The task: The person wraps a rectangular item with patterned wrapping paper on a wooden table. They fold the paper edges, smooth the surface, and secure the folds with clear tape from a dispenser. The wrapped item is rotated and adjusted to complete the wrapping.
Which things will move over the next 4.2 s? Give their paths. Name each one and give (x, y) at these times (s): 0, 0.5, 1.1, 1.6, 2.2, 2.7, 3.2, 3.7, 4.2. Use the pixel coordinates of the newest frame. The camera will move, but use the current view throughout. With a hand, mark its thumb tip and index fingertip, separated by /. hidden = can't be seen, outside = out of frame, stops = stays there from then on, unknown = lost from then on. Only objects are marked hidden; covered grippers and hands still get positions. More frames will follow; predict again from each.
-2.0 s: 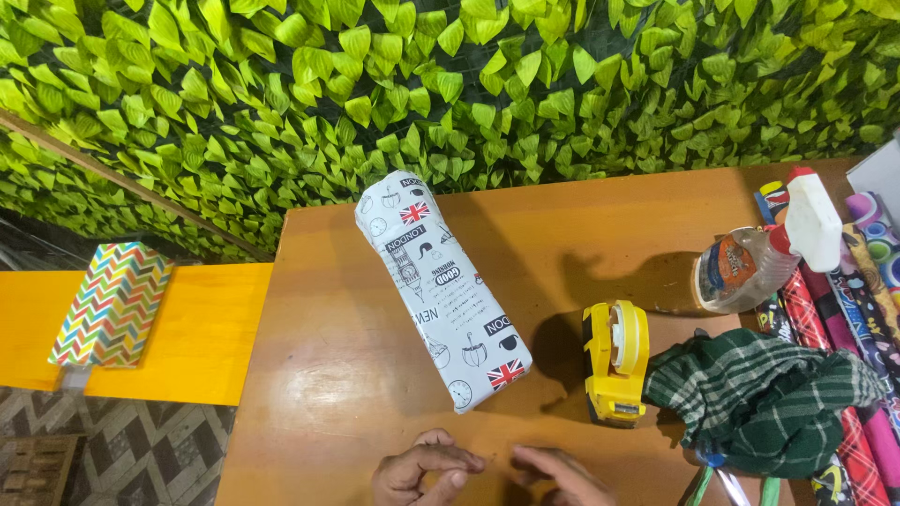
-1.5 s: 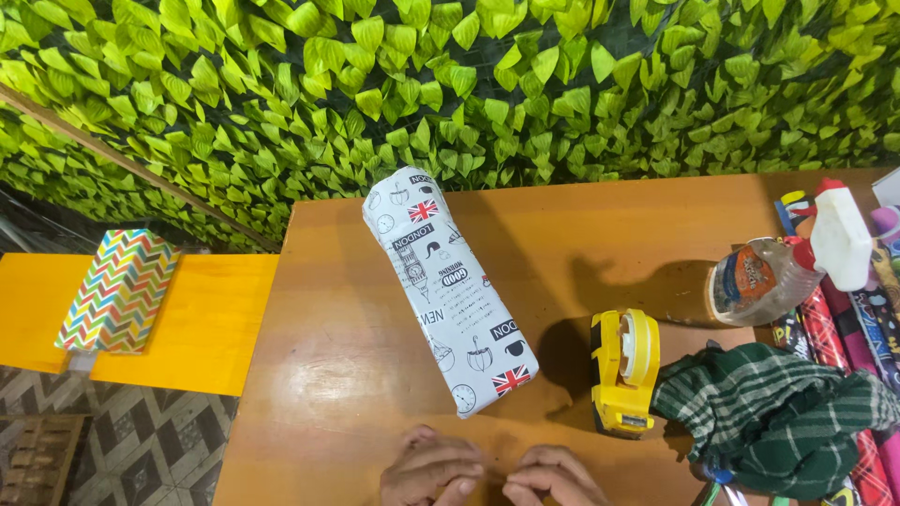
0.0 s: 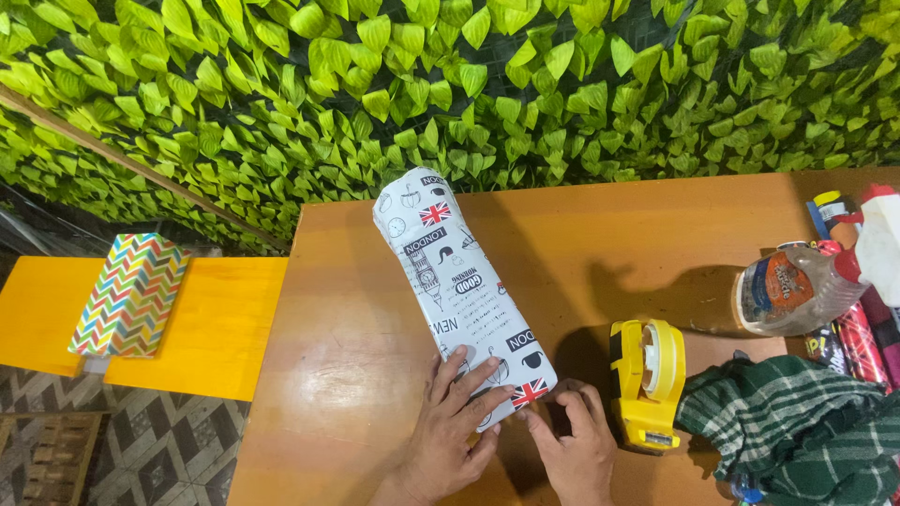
long package wrapped in white London-print paper: (464, 295) (464, 296) (461, 296) (462, 296) (456, 295) (462, 282) (452, 291) (439, 334) (459, 339)
left hand: (491, 427)/(508, 391) (488, 425)/(507, 391) (487, 426)/(506, 391) (486, 429)/(506, 394) (449, 411)/(431, 356) (374, 395)/(371, 368) (311, 388)/(296, 351) (354, 385)/(356, 338) (381, 436)/(382, 376)
right hand: (525, 415)/(553, 399) (531, 402)/(568, 386) (550, 402)/(551, 371) (530, 402)/(554, 363) (541, 400)/(561, 350) (529, 383)/(480, 312) (472, 326)/(437, 262) (464, 392)/(481, 371) (482, 397)/(499, 353)

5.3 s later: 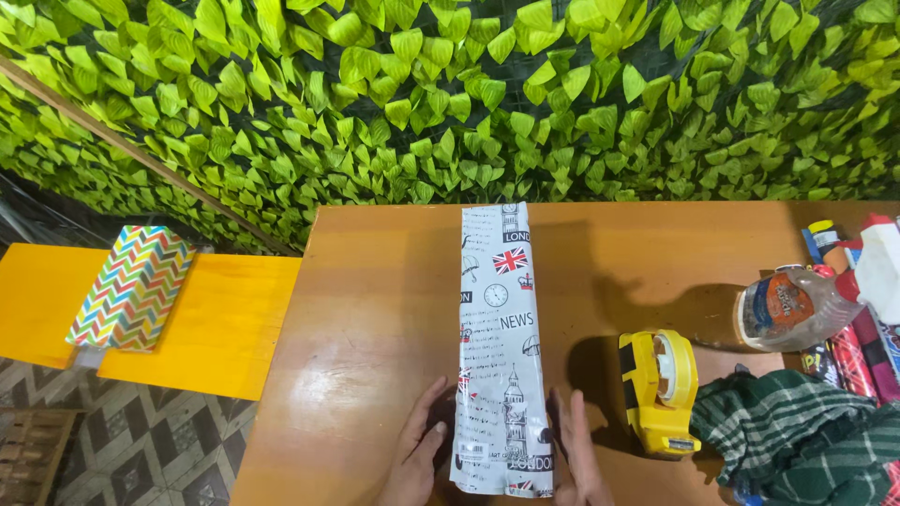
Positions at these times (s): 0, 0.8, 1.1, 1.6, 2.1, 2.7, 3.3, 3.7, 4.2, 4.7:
long package wrapped in white London-print paper: (501, 344) (503, 354) (534, 357) (526, 358) (467, 365) (476, 366) (495, 368) (511, 364) (510, 356) (507, 366)
left hand: (440, 422)/(447, 382) (459, 464)/(474, 422) (493, 462)/(495, 411) (483, 443)/(493, 409) (408, 416)/(406, 405) (442, 450)/(435, 404) (460, 437)/(498, 417) (485, 436)/(529, 410) (489, 416)/(528, 405) (499, 406)/(526, 396)
right hand: (554, 468)/(579, 395) (534, 491)/(538, 439) (571, 457)/(585, 412) (522, 487)/(567, 408) (497, 498)/(475, 459) (481, 463)/(535, 395) (548, 479)/(562, 442) (581, 500)/(617, 473) (534, 484)/(568, 453) (546, 453)/(574, 439)

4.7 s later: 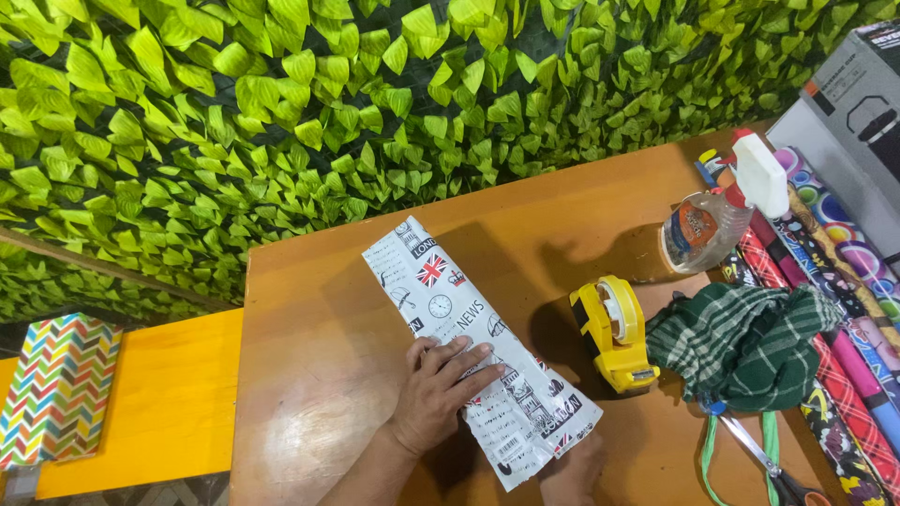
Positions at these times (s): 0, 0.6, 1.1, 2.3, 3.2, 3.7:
long package wrapped in white London-print paper: (478, 349) (478, 350) (481, 345) (469, 348) (460, 333) (457, 330)
left hand: (478, 387)/(500, 369) (483, 384)/(498, 368) (483, 381)/(500, 368) (483, 413)/(498, 379) (475, 406)/(485, 361) (475, 402)/(489, 364)
right hand: (534, 423)/(556, 402) (559, 449)/(567, 413) (505, 451)/(511, 420) (553, 421)/(555, 401) (527, 421)/(532, 402) (535, 394)/(536, 380)

